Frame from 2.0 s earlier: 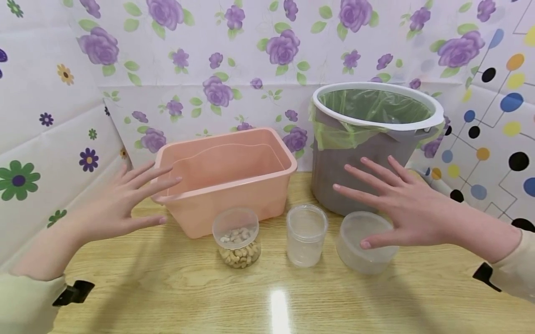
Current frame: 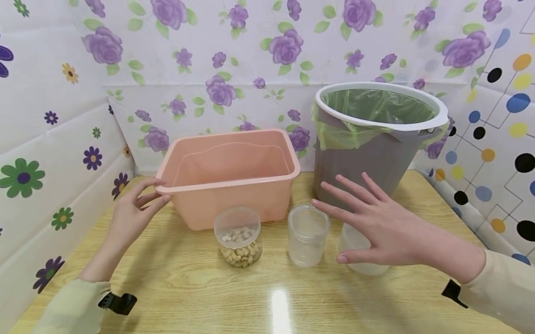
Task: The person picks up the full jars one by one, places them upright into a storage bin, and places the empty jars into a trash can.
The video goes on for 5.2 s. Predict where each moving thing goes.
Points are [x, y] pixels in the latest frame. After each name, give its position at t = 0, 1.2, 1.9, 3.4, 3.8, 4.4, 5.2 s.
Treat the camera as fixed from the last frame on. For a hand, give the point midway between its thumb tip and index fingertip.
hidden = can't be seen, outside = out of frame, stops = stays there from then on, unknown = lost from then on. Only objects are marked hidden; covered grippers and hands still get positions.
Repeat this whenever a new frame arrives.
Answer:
pink plastic storage bin: [230, 179] [247, 172] [247, 172] [248, 172] [250, 171] [252, 170] [254, 169]
left hand: [169, 189] [184, 169] [185, 166] [185, 165] [187, 163] [190, 162] [192, 162]
right hand: [322, 229] [293, 244] [253, 242] [233, 225] [235, 226] stops

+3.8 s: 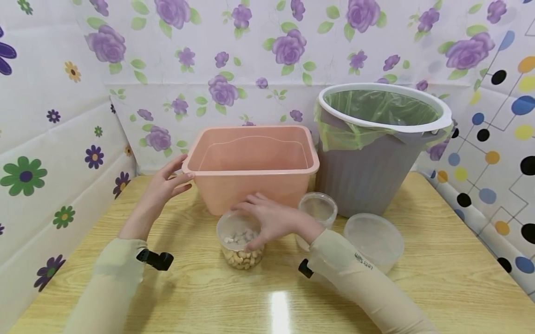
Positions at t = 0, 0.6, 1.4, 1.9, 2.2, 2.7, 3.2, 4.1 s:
clear jar of cashews: [241, 240] [242, 240] [243, 241] [242, 229] [258, 201] [264, 152] [267, 125] [258, 144]
right hand: [237, 226] [235, 228] [236, 230] [241, 217] [253, 195] [260, 146] [265, 118] [256, 134]

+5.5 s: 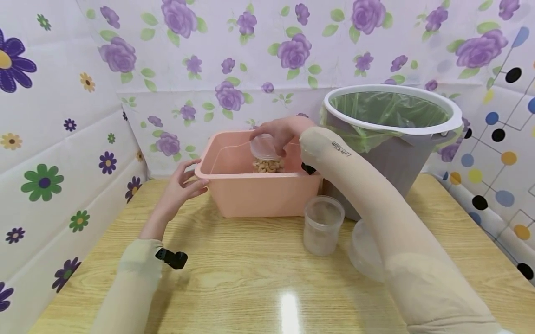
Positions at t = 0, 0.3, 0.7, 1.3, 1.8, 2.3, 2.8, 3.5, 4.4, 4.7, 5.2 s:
clear jar of cashews: [267, 154] [267, 155] [267, 153] [264, 168] stops
right hand: [264, 147] [265, 147] [264, 146] [258, 140] [257, 139] [268, 141] [297, 131] [415, 113] [428, 133] [425, 137] [426, 132]

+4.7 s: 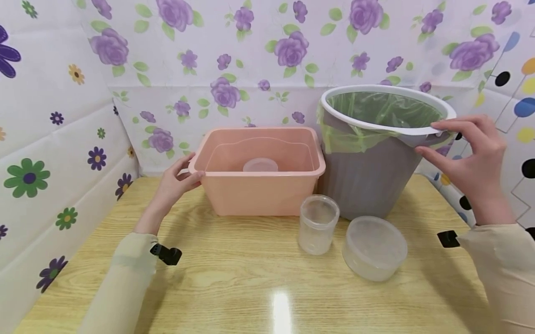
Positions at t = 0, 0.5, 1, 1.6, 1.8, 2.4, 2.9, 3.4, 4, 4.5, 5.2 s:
left hand: [198, 162] [198, 162] [198, 162] [198, 163] [198, 163] [198, 162] [206, 148] [235, 144] [290, 180] [317, 209] [325, 216]

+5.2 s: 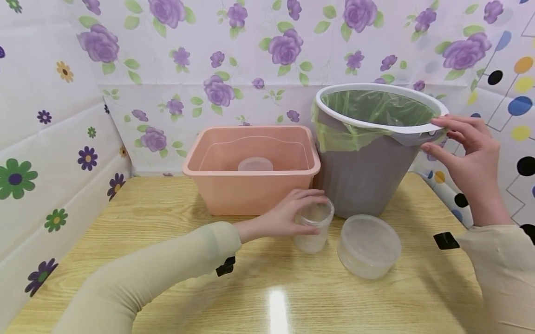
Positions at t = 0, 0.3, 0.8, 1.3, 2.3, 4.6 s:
tall empty clear jar: [313, 225] [311, 227] [303, 232] [295, 235] [305, 193] hidden
left hand: [319, 216] [317, 218] [307, 223] [296, 225] [307, 177] unknown

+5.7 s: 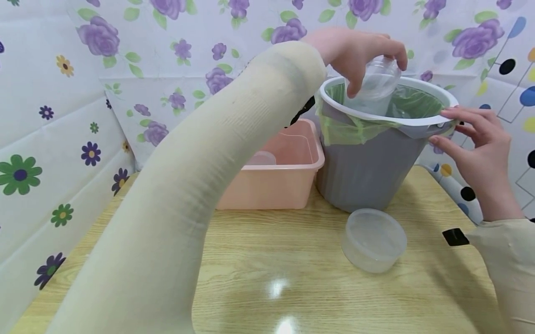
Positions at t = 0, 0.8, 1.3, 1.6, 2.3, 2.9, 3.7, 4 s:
left hand: [373, 86] [375, 86] [373, 89] [371, 92] [370, 133] [381, 174] [377, 232] [370, 234]

